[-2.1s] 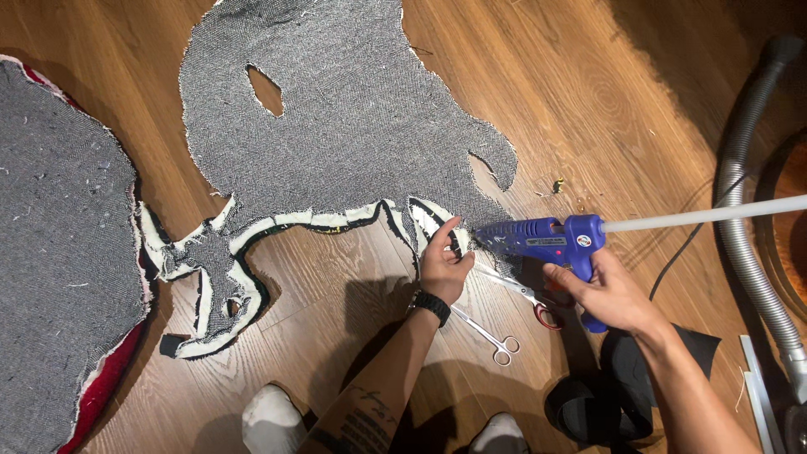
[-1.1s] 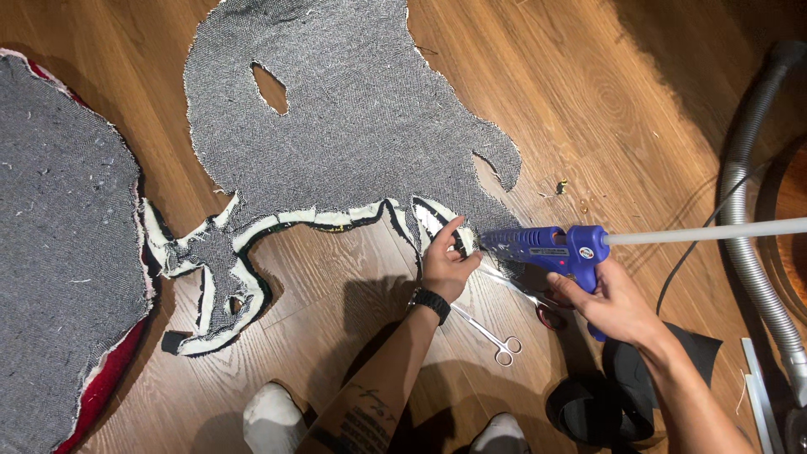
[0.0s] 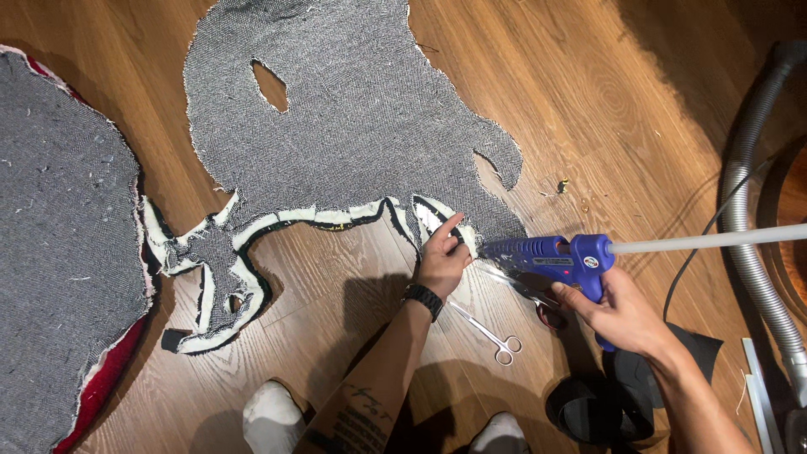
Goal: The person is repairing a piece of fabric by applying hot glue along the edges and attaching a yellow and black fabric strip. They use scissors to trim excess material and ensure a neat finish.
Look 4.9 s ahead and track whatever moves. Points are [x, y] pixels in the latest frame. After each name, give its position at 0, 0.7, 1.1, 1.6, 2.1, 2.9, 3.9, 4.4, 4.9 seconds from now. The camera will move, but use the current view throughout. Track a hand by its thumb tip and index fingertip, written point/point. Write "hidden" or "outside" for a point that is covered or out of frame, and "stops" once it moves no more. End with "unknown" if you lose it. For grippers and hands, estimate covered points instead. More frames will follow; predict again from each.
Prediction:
blue hot glue gun: [565, 259] [567, 256] [561, 254] [568, 256] [587, 256] [674, 251] [663, 243] stops
left hand: [468, 248]/[460, 212] [466, 248]/[458, 211] [467, 248]/[460, 211] [468, 245]/[461, 211] [468, 243]/[461, 211] [463, 242]/[454, 236] stops
right hand: [557, 288]/[566, 295] [558, 287]/[561, 286] [555, 285]/[574, 297] [561, 285]/[559, 269] [578, 284]/[578, 257] [700, 246]/[684, 266] [492, 244]/[486, 231] [481, 242]/[474, 230] [484, 238]/[478, 224]

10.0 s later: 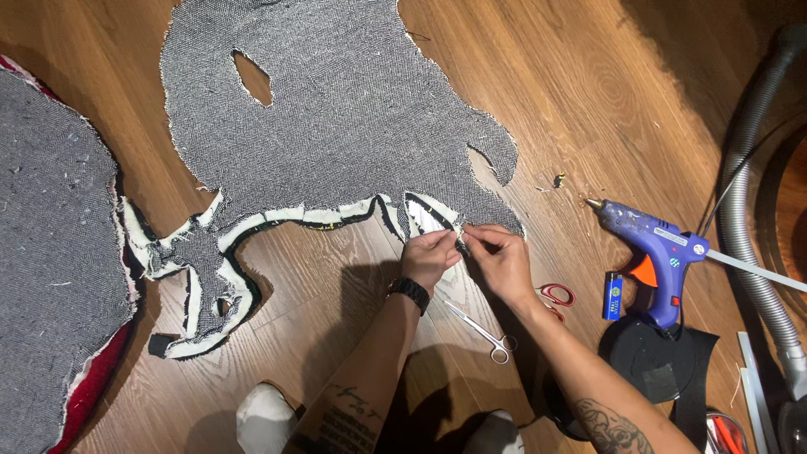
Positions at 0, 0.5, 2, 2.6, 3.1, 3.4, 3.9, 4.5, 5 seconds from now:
right hand: [462, 237]/[460, 227] [463, 240]/[463, 229] [457, 237]/[457, 229] [464, 245]/[469, 237] [465, 246]/[467, 236] [469, 250]/[470, 245] [480, 250]/[473, 244] [459, 262]/[467, 242] [457, 253]/[460, 239]

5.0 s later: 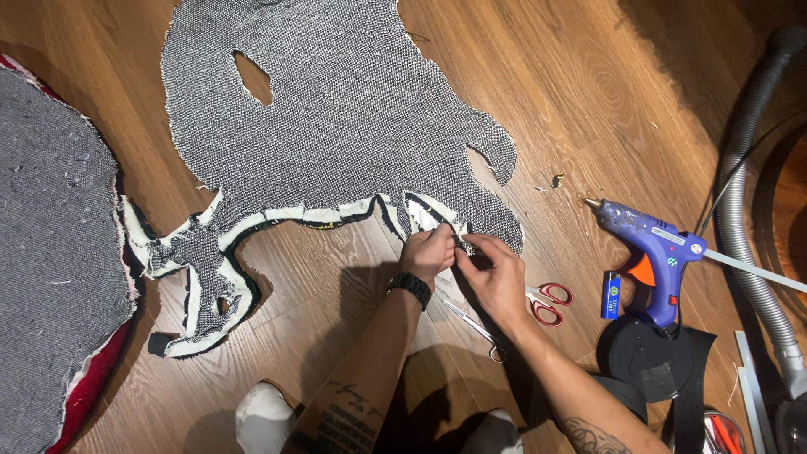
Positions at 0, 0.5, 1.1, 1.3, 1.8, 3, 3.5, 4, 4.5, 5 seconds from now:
left hand: [453, 231]/[457, 241] [451, 229]/[447, 229] stops
right hand: [457, 253]/[461, 239] [451, 252]/[467, 230] [453, 261]/[460, 230] [452, 262]/[459, 230] [468, 244]/[463, 227] [461, 239]/[457, 227] [463, 239]/[456, 228] [462, 240]/[455, 230] [473, 230]/[471, 219] [583, 123]/[565, 154]

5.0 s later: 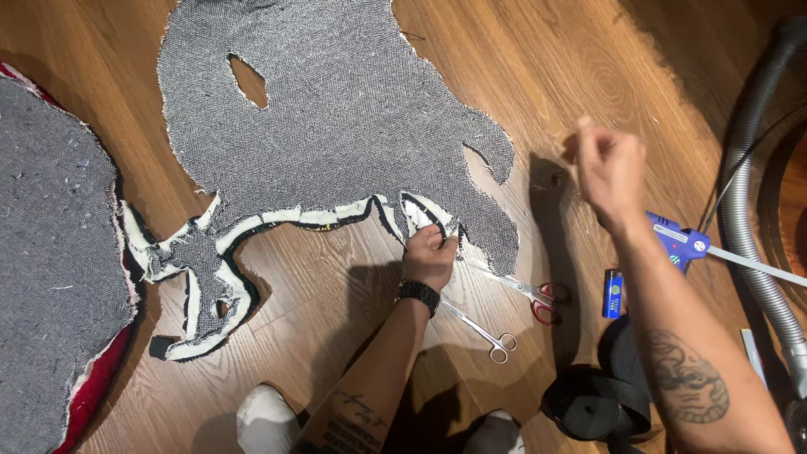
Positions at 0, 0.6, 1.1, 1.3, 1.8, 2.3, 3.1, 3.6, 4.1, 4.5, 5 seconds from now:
left hand: [457, 239]/[440, 231] [455, 236]/[437, 230] [457, 237]/[441, 227] [458, 240]/[438, 226] [461, 216]/[473, 211] [455, 212]/[469, 202] [467, 227]/[461, 229] [465, 223]/[464, 227] [464, 213]/[466, 214] [472, 229]/[474, 225] [476, 228]/[481, 230]
right hand: [579, 120]/[561, 151] [470, 257]/[471, 230] [485, 222]/[485, 223] [483, 223]/[482, 223] [472, 246]/[474, 226] [475, 226]/[475, 223] [489, 218]/[485, 216] [499, 217]/[505, 199] [484, 229]/[483, 216] [482, 227]/[483, 219] [487, 235]/[488, 223]

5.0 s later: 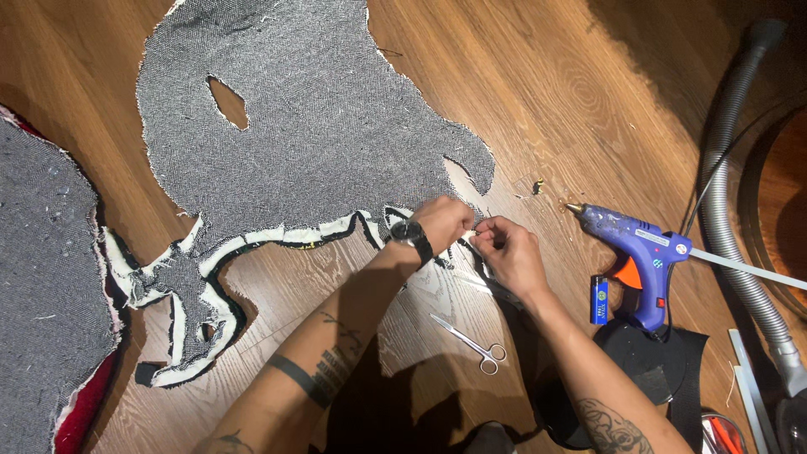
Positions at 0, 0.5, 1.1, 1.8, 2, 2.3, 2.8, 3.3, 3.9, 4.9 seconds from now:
small silver scissors: [472, 343] [472, 343] [472, 343] [472, 343] [472, 343] [472, 343] [472, 343] [468, 341] [466, 347] [510, 219]
left hand: [461, 238]/[467, 240] [460, 239]/[460, 243] [467, 233]/[470, 232] [480, 256]/[469, 257] [485, 243]/[468, 252] [486, 244]/[468, 246] [491, 241]/[467, 240] [479, 216]/[475, 194] [453, 178]/[439, 188] [467, 210]/[484, 180]
right hand: [472, 245]/[473, 233] [484, 255]/[482, 254] [492, 260]/[492, 246] [499, 278]/[502, 260] [501, 281]/[503, 263] [505, 300]/[509, 279] [526, 322]/[524, 298] [491, 371]/[489, 335] [489, 378]/[480, 345] [509, 235]/[534, 258]

